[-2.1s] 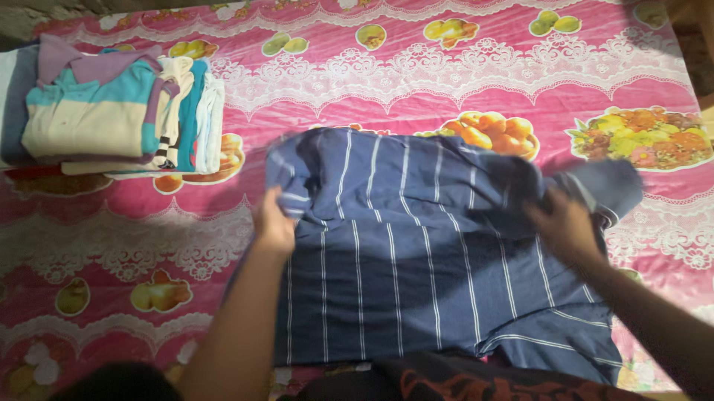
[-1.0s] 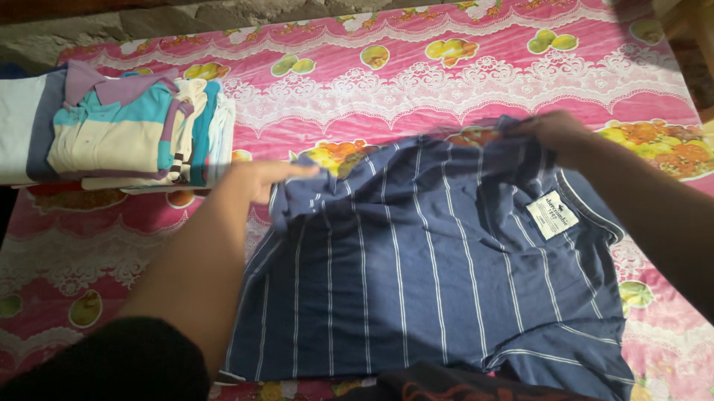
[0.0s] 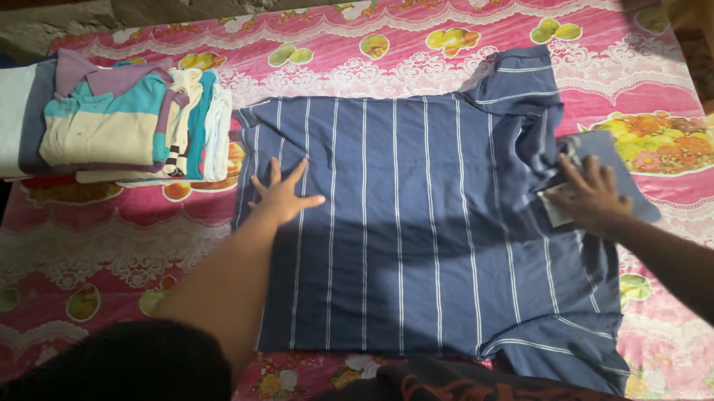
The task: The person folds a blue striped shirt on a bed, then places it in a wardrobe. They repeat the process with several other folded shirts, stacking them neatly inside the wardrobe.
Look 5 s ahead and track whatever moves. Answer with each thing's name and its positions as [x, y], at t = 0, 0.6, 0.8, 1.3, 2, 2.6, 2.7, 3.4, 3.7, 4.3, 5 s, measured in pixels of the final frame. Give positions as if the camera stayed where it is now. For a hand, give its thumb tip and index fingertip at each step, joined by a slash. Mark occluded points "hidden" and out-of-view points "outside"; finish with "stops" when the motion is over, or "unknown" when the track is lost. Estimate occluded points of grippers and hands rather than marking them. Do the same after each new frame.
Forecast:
left hand: [320, 205]/[302, 165] [365, 200]/[358, 155] [379, 206]/[382, 149] [353, 166]/[332, 121] [305, 167]/[279, 140] [426, 220]/[418, 183] [390, 225]/[382, 189] [329, 244]/[303, 214] [408, 344]/[401, 288] [275, 307]/[224, 300] [349, 379]/[360, 349]
right hand: [545, 197]/[559, 157] [483, 184]/[494, 146] [472, 160]/[483, 126] [478, 135]/[489, 104] [518, 161]/[533, 123] [443, 231]/[445, 188] [468, 231]/[464, 189] [451, 258]/[458, 216] [455, 330]/[447, 294] [554, 345]/[597, 313] [437, 387]/[430, 357]

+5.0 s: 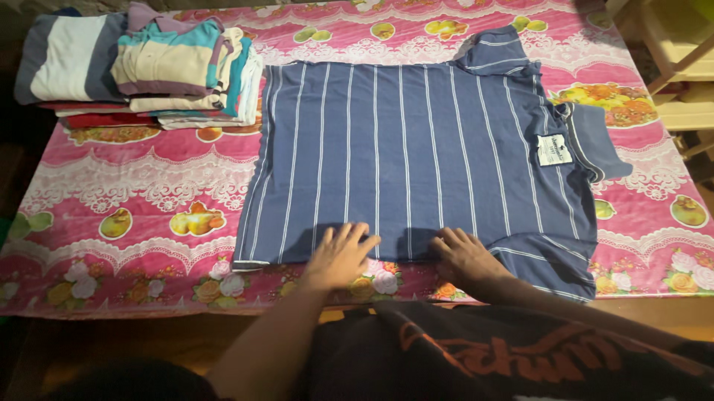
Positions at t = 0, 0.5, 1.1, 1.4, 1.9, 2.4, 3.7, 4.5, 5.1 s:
blue striped polo shirt: [424, 162] [427, 155] [430, 181] [429, 169] [423, 160] [419, 158] [404, 199] [400, 199] [408, 195]
left hand: [367, 263]/[376, 236] [285, 231]/[295, 225] [278, 256]/[290, 249] [279, 188]/[283, 182] [283, 159]/[274, 131] [381, 201]/[372, 165] [293, 246]/[274, 215] [498, 233]/[481, 234] [504, 223]/[487, 205]
right hand: [441, 269]/[435, 244] [475, 253]/[475, 238] [486, 267]/[489, 260] [488, 196]/[487, 186] [472, 161]/[468, 141] [402, 202]/[408, 163] [422, 262]/[424, 234] [563, 267]/[554, 243] [554, 233]/[559, 232]

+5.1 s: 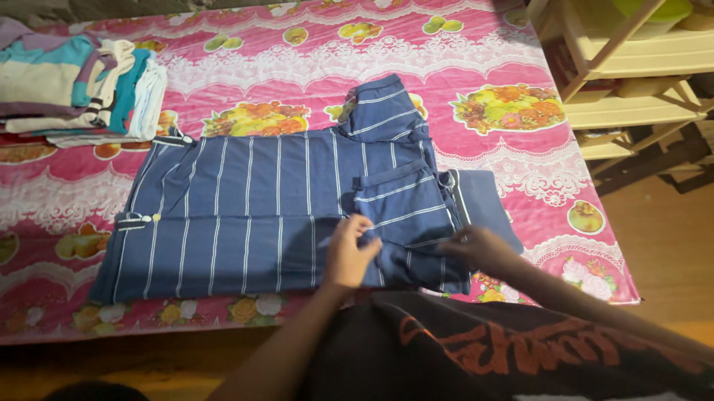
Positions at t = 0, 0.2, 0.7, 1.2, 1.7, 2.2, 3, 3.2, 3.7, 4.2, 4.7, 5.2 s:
blue striped polo shirt: [307, 209] [307, 212] [307, 212] [305, 212] [309, 209] [308, 209] [300, 215] [301, 214] [292, 210] [291, 211] [283, 211] [277, 235]
left hand: [381, 241]/[369, 221] [389, 286]/[383, 233] [395, 292]/[382, 223] [394, 284]/[378, 221] [380, 188]/[357, 174] [377, 190]/[382, 180] [353, 265]/[368, 249] [346, 256]/[357, 230] [194, 182]/[200, 164] [176, 155]/[194, 132] [140, 157]/[145, 145] [115, 201]/[125, 194]
right hand: [442, 248]/[454, 245] [449, 277]/[453, 246] [421, 283]/[401, 247] [457, 310]/[443, 282] [416, 185]/[402, 164] [416, 195]/[416, 181] [432, 294]/[422, 257] [417, 260]/[417, 251] [295, 169]/[292, 154] [297, 156]/[288, 123] [308, 157]/[309, 153] [354, 188]/[350, 185]

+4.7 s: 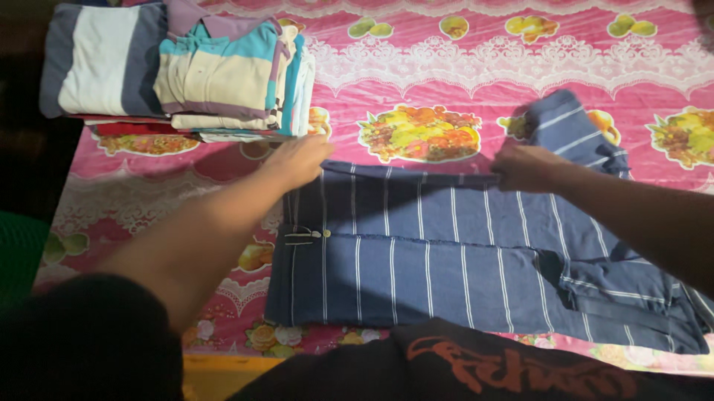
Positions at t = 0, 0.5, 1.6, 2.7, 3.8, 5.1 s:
blue striped polo shirt: [480, 245] [481, 274] [493, 295] [516, 288] [494, 275] [506, 282]
left hand: [318, 169]/[325, 156] [310, 224]/[318, 215] [340, 305]/[335, 282] [680, 258]/[653, 238] [569, 314]/[575, 257] [570, 321]/[558, 240]
right hand: [502, 184]/[499, 178] [569, 229]/[561, 224] [573, 339]/[553, 316] [673, 331]/[640, 294] [645, 229]/[644, 239] [658, 312]/[651, 262]

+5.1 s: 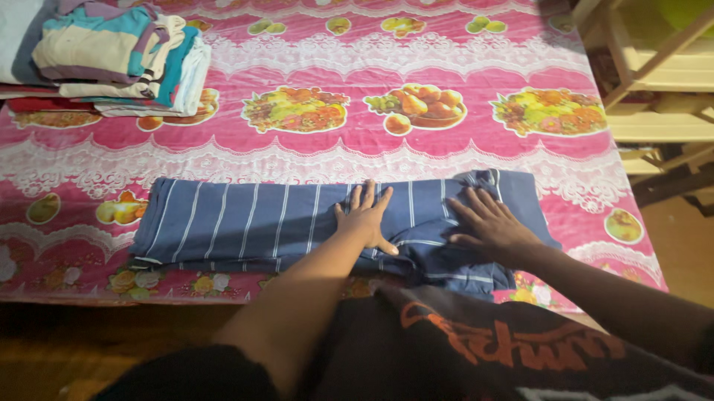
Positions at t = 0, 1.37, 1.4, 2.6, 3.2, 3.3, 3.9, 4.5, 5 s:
blue striped polo shirt: [340, 226] [340, 228] [339, 227] [314, 228] [315, 230] [322, 229] [345, 227] [338, 227] [346, 227]
left hand: [393, 258]/[389, 189] [426, 265]/[431, 219] [426, 268]/[431, 218] [179, 231]/[140, 217] [200, 219]/[212, 196] [230, 234]/[246, 210] [226, 259]/[241, 212] [237, 246]/[243, 213] [240, 213]/[247, 208]
right hand: [454, 241]/[453, 199] [436, 262]/[441, 215] [435, 267]/[440, 216] [249, 271]/[257, 228] [246, 195]/[246, 210] [255, 191]/[246, 208] [289, 231]/[300, 209] [253, 274]/[250, 230] [268, 249]/[280, 238]

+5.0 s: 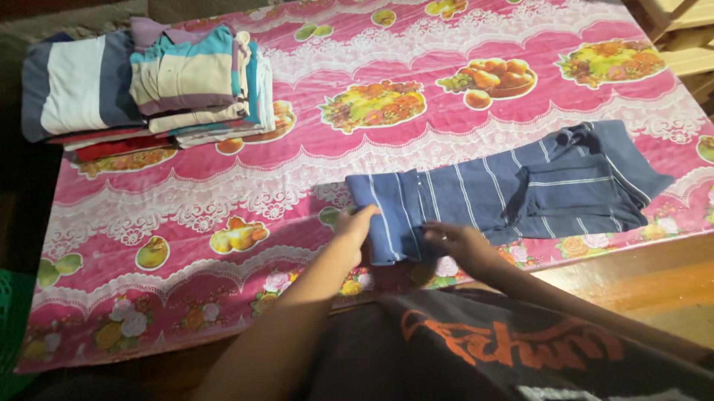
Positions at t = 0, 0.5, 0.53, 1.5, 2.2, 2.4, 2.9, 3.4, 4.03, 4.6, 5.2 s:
blue striped polo shirt: [502, 197] [549, 187] [551, 186] [560, 182] [555, 186] [536, 186] [498, 184] [504, 184] [515, 167] [520, 167] [514, 177]
left hand: [377, 210]/[372, 206] [480, 204]/[471, 186] [479, 206]/[469, 184] [484, 251]/[490, 185] [471, 198]/[458, 194] [456, 188]/[449, 191] [449, 169]/[443, 163] [484, 183]/[447, 163] [516, 171]/[482, 168] [531, 201]/[542, 188] [478, 159]/[444, 187]
right hand: [431, 235]/[426, 224] [473, 183]/[463, 179] [479, 182]/[470, 178] [535, 239]/[509, 183] [520, 252]/[513, 202] [504, 249]/[494, 202] [473, 153]/[439, 171] [534, 176]/[528, 173] [543, 164]/[540, 159] [545, 173]/[532, 182] [552, 146]/[532, 174]

